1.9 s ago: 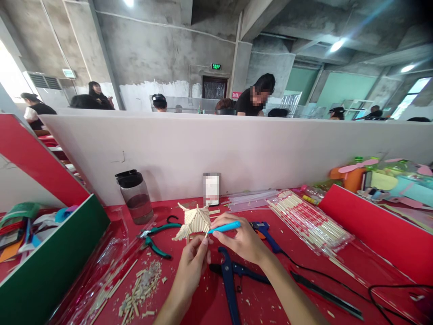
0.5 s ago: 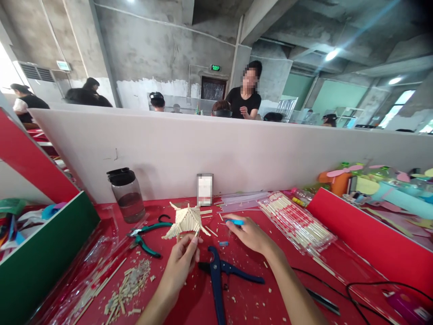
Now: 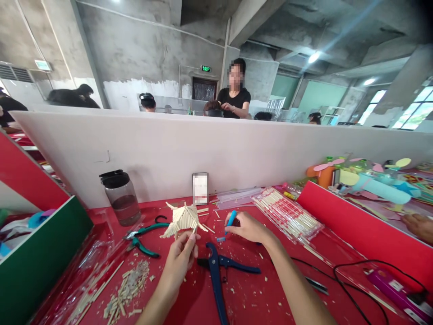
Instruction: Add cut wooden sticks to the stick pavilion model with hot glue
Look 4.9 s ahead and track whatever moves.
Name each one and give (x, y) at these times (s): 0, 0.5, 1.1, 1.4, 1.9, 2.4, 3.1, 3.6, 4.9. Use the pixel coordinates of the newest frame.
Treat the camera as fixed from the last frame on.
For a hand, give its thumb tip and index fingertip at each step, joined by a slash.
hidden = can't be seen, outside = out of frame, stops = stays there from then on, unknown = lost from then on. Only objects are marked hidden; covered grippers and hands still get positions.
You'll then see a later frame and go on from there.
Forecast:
blue marker pen: (231, 219) (236, 211) (239, 213) (235, 218) hidden hidden hidden hidden (225, 220)
right hand: (226, 227)/(227, 226) (230, 219)/(231, 215) (233, 217)/(237, 224) (235, 227)/(233, 224) (234, 228)/(229, 228) (233, 240)/(231, 236) (223, 243)/(219, 238) (224, 241)/(223, 240) (220, 214)/(223, 223)

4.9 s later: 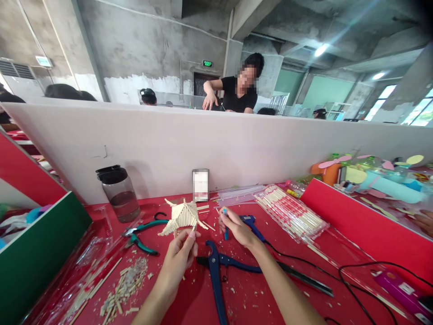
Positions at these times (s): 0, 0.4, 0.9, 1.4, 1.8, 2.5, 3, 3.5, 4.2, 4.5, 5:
blue marker pen: (225, 218) (226, 223) (226, 228) (227, 233) (224, 231) (232, 238) stops
dark blue pipe cutter: (215, 263) (215, 263) (215, 263) (215, 263) (215, 263) (220, 264) (231, 262) (228, 260) (225, 257) (226, 257) (227, 267)
long wooden stick: (194, 227) (194, 227) (194, 228) (194, 228) (194, 228) (194, 228) (196, 235) (201, 243) (201, 242) (202, 244) (199, 270)
left hand: (197, 230)/(199, 238) (197, 230)/(199, 238) (197, 230)/(199, 238) (197, 230)/(199, 237) (197, 230)/(200, 237) (196, 230)/(199, 237) (199, 238)/(198, 249) (206, 244)/(202, 258) (205, 244)/(200, 259) (206, 245)/(203, 259) (200, 264)/(205, 243)
right hand: (220, 212)/(223, 221) (227, 209)/(230, 221) (220, 221)/(219, 224) (222, 221)/(219, 222) (220, 243)/(227, 242) (230, 288)/(228, 258) (234, 270)/(230, 263) (227, 267)/(227, 271) (226, 266)/(228, 272) (228, 267)/(233, 273) (233, 277)/(233, 276)

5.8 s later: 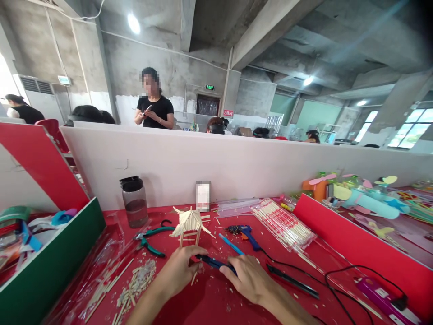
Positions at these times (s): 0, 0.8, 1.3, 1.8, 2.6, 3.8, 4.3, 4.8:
dark blue pipe cutter: (219, 265) (215, 266) (213, 267) stops
long wooden stick: (194, 275) (192, 279) (191, 281) (193, 282) (205, 289) stops
left hand: (198, 266)/(209, 255) (197, 269)/(207, 261) (196, 270)/(206, 263) (197, 266)/(205, 261) (200, 247)/(204, 243) (204, 243)/(203, 247) (208, 238)/(208, 243) (208, 232)/(208, 240)
right hand: (223, 265)/(230, 274) (220, 265)/(230, 277) (219, 266)/(230, 279) (219, 266)/(231, 277) (212, 275)/(218, 251) (205, 238)/(204, 241) (208, 231)/(210, 234) (210, 226)/(209, 229)

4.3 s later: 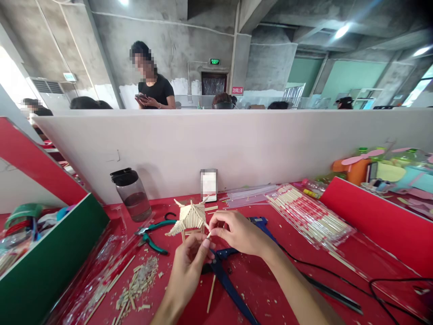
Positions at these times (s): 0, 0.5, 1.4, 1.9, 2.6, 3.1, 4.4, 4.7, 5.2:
short cut wooden stick piece: (209, 236) (208, 229) (203, 226) (201, 225) (202, 226) (202, 226) (203, 229) (201, 231) (201, 234)
left hand: (210, 239)/(211, 244) (210, 232)/(212, 240) (205, 228)/(207, 236) (204, 227)/(206, 235) (203, 229)/(203, 233) (203, 228)/(203, 233) (204, 231)/(204, 239) (203, 232)/(203, 239) (203, 235)/(201, 242)
right hand: (210, 231)/(212, 235) (212, 225)/(212, 228) (208, 230)/(203, 222) (207, 230)/(205, 226) (204, 224)/(206, 226) (207, 222)/(207, 227) (213, 216)/(211, 221) (236, 212)/(235, 216) (261, 235)/(274, 236)

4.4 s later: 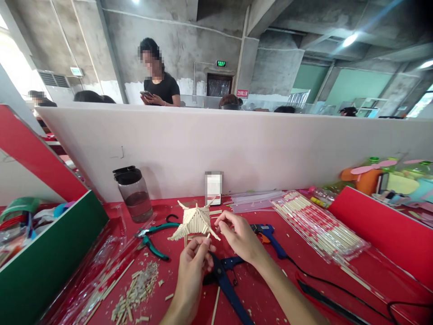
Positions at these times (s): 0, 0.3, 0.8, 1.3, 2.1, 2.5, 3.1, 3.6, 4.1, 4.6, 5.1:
short cut wooden stick piece: (208, 236) (207, 237) (207, 241) (206, 244) (206, 247) (210, 250) stops
left hand: (210, 238)/(210, 246) (209, 239)/(208, 246) (209, 242)/(206, 249) (209, 245)/(205, 253) (210, 246)/(208, 255) (211, 250)/(210, 260) (211, 249)/(208, 259) (209, 249)/(207, 256) (208, 249)/(208, 256) stops
right hand: (220, 221)/(218, 227) (244, 218)/(242, 223) (268, 244)/(282, 246) (252, 222)/(254, 225) (212, 228)/(212, 232) (218, 227)/(216, 233) (217, 228)/(212, 232) (213, 230)/(208, 229) (211, 231)/(207, 229) (213, 233)/(210, 230) (210, 233)/(207, 231)

